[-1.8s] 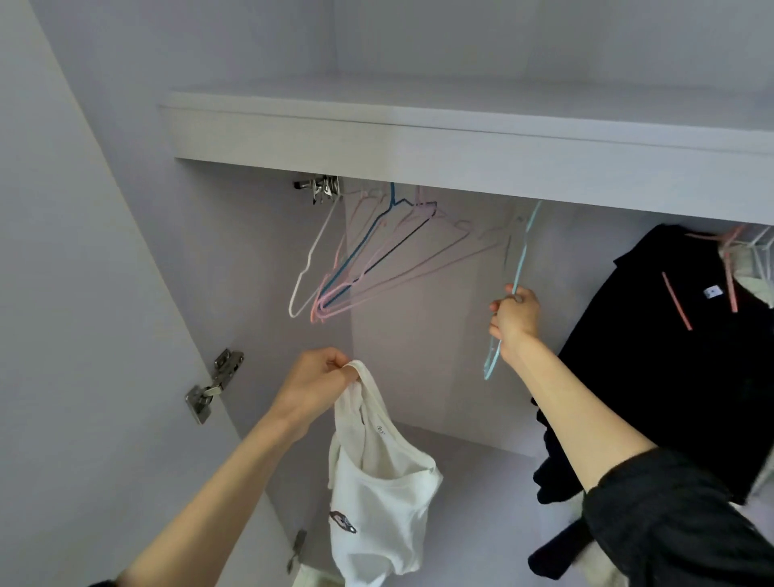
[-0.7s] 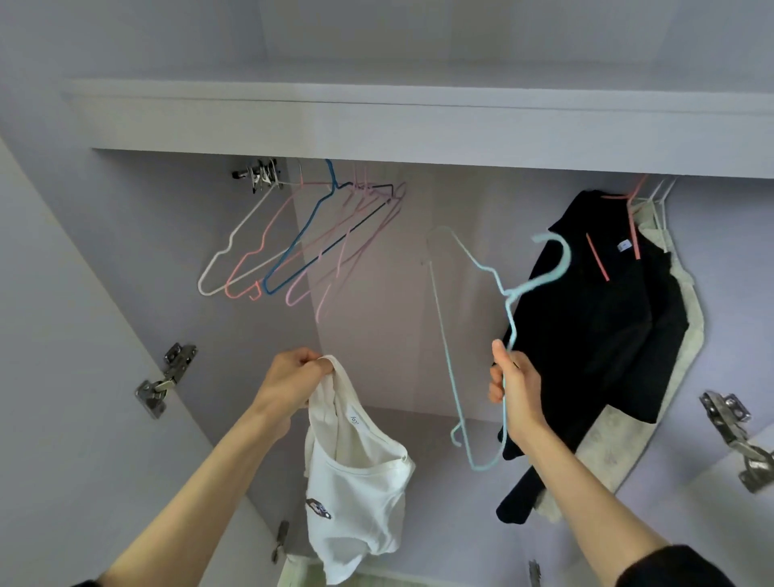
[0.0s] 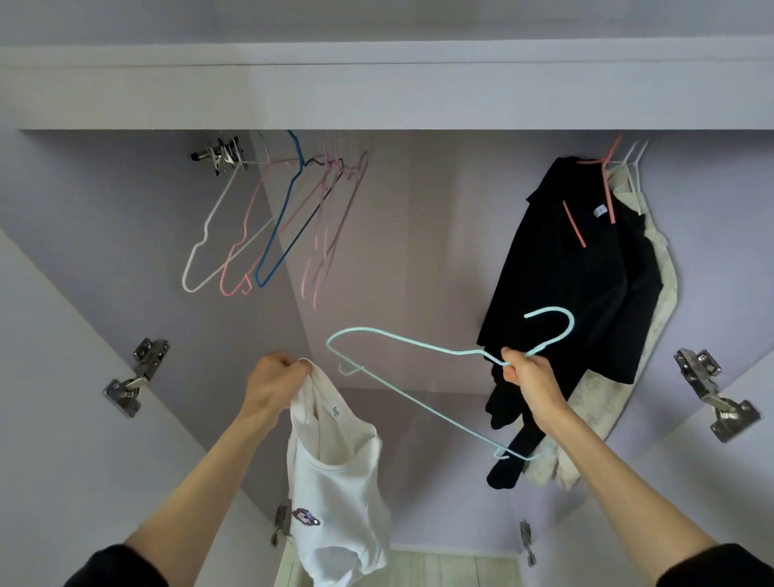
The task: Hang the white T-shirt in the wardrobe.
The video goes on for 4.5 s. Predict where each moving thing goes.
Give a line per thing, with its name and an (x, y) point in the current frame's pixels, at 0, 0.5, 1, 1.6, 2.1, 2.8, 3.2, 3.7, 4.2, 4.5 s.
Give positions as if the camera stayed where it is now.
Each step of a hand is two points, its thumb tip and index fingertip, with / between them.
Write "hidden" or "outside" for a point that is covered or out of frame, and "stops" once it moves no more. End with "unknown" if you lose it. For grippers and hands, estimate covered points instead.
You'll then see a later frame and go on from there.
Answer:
white T-shirt with small bear motifs: (337, 490) (323, 463) (344, 425) (336, 434) (322, 424) (339, 428) (343, 430) (378, 422) (405, 410) (427, 423)
light blue hanger: (460, 381) (434, 379) (401, 352) (376, 356) (307, 328) (306, 339) (342, 322) (346, 314) (424, 300) (449, 316)
left hand: (300, 365)/(300, 373) (317, 347)/(310, 360) (373, 342)/(374, 333) (337, 322)/(348, 322) (258, 311)/(264, 312) (270, 336)/(271, 338) (316, 325)/(318, 323) (306, 312)/(308, 309) (311, 312)/(321, 314) (337, 323)/(343, 325)
right hand: (502, 352)/(513, 368) (446, 340)/(468, 367) (404, 309)/(405, 353) (435, 407)/(439, 403) (454, 399)/(454, 405) (466, 366)/(463, 362) (401, 336)/(400, 342) (460, 317)/(469, 327) (493, 319)/(498, 327) (480, 318)/(474, 321)

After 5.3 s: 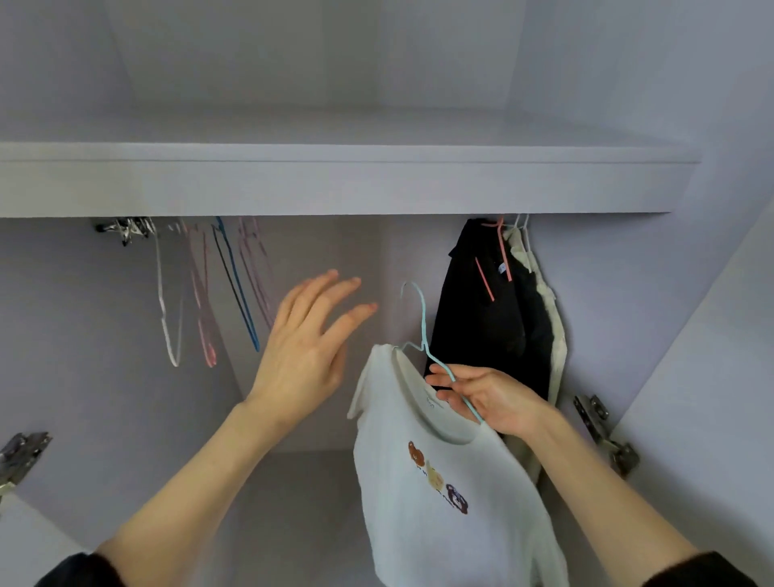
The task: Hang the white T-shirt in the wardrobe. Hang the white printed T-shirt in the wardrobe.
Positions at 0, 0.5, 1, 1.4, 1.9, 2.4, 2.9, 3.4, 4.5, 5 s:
white T-shirt with small bear motifs: (441, 490) (448, 367) (458, 355) (477, 368) (467, 392) hidden hidden hidden hidden hidden
light blue hanger: (427, 359) (472, 262) (484, 257) (501, 249) (500, 268) hidden hidden hidden hidden hidden
left hand: (326, 330)/(366, 296) (317, 263)/(381, 200) (318, 259)/(382, 199) (320, 269)/(377, 200) (218, 526)/(230, 461) unknown
right hand: (447, 386)/(430, 370) (465, 280)/(455, 258) (474, 268)/(472, 250) (501, 285)/(501, 266) (318, 493)/(316, 446) unknown

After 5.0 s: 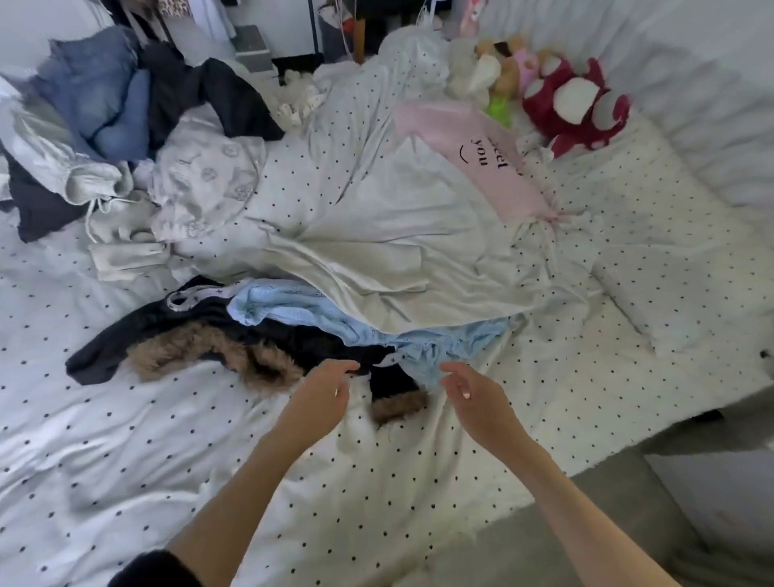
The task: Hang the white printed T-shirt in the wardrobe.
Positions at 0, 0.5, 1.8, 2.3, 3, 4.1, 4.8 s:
white T-shirt with pink and black print: (411, 248) (411, 248) (406, 320) (406, 317) (374, 368) hidden hidden
left hand: (346, 378)/(359, 361) (333, 328)/(345, 311) (393, 402)/(400, 386) (352, 380)/(351, 400) (241, 490)/(248, 505) unknown
right hand: (446, 374)/(434, 361) (379, 352)/(384, 320) (463, 353)/(453, 351) (365, 416)/(374, 415) (285, 379)/(281, 381) unknown

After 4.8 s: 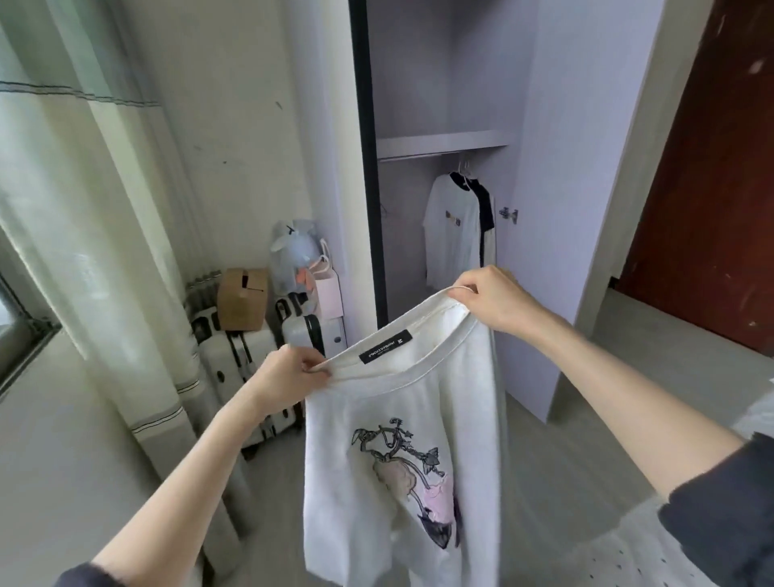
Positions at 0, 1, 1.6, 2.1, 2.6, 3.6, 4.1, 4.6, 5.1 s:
white T-shirt with pink and black print: (405, 454) (465, 303) (467, 264) (422, 254) (402, 239) (409, 245) (420, 254) (425, 250) (425, 239)
pink hanger: hidden (393, 199) (393, 199) (393, 199) (393, 199) (431, 198) (439, 230) (439, 207) (416, 226)
left hand: (326, 372)/(330, 381) (430, 268)/(440, 268) (431, 240)/(433, 234) (403, 223)/(404, 222) (387, 219)/(389, 218) (389, 225)/(391, 222) (399, 238)/(400, 235) (403, 231)/(405, 228) (401, 218)/(404, 216)
right hand: (448, 288)/(464, 306) (524, 257)/(518, 256) (500, 227)/(492, 229) (445, 227)/(440, 229) (403, 199)/(401, 205) (426, 193)/(431, 199) (446, 220)/(449, 224) (443, 215)/(449, 213) (428, 222)/(431, 224)

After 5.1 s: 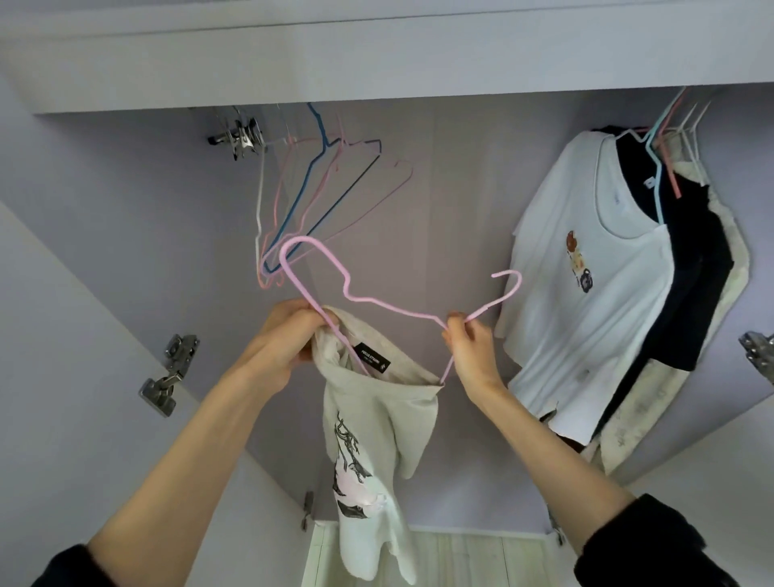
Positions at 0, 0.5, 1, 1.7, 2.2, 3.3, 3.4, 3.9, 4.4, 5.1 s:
white T-shirt with pink and black print: (373, 436) (358, 427) (380, 411) (408, 420) (418, 435) (407, 388) (408, 389) (464, 435) (538, 442) (554, 296)
pink hanger: (405, 327) (382, 314) (436, 335) (437, 322) (448, 321) (430, 274) (436, 272) (499, 334) (539, 314) (615, 164)
left hand: (331, 323)/(338, 323) (328, 308)/(334, 304) (272, 327)/(283, 319) (370, 346)/(363, 350) (364, 332)/(367, 341) (340, 305)/(345, 309) (346, 303)/(350, 307) (417, 338)/(419, 343) (462, 241)/(503, 215) (460, 170)/(537, 76)
right hand: (453, 316)/(451, 335) (422, 324)/(419, 339) (447, 325)/(464, 347) (430, 293)/(457, 322) (446, 301)/(452, 322) (510, 308)/(512, 296) (487, 295)/(485, 273) (516, 327)/(513, 344) (554, 336)/(535, 323) (608, 176)/(593, 161)

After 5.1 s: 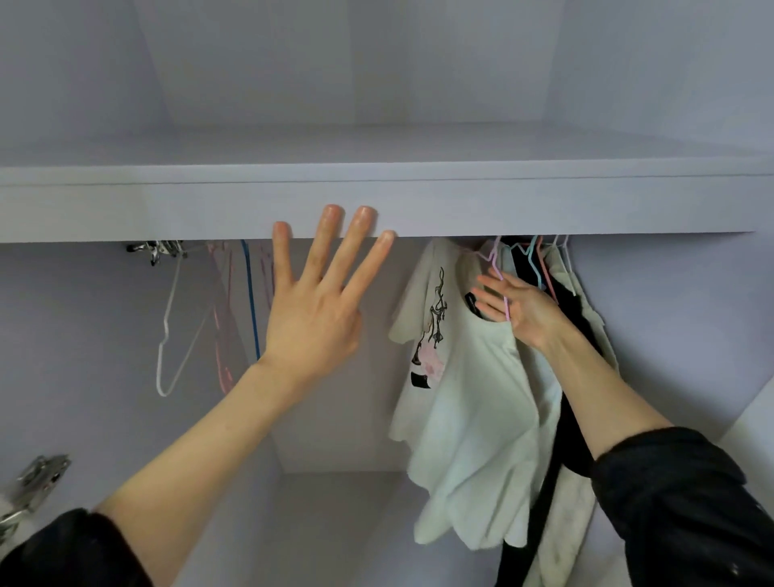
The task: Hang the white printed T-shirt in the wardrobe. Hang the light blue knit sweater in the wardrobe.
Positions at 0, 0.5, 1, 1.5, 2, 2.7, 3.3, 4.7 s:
white T-shirt with pink and black print: (469, 393) (488, 392) (499, 426) (499, 426) hidden hidden hidden hidden
pink hanger: (496, 276) (529, 261) (541, 269) hidden hidden hidden hidden hidden
left hand: (333, 291)/(377, 222) (336, 298)/(379, 224) (335, 370)/(361, 293) outside unknown
right hand: (492, 286)/(482, 271) (533, 274)/(527, 265) (524, 332)/(533, 302) outside unknown

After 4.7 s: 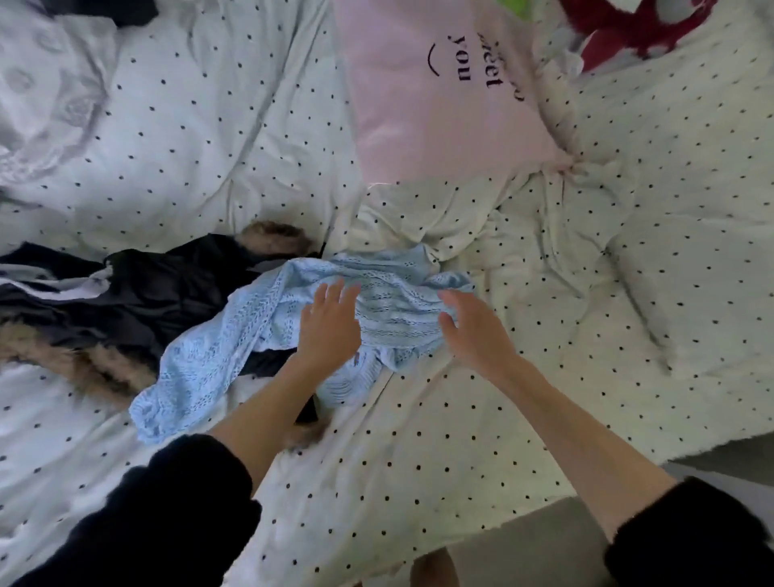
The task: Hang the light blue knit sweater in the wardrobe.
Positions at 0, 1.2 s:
light blue knit sweater: (314, 321) (368, 382)
left hand: (350, 317)/(354, 278) (303, 375)/(297, 357)
right hand: (441, 310)/(438, 288) (477, 388)/(473, 401)

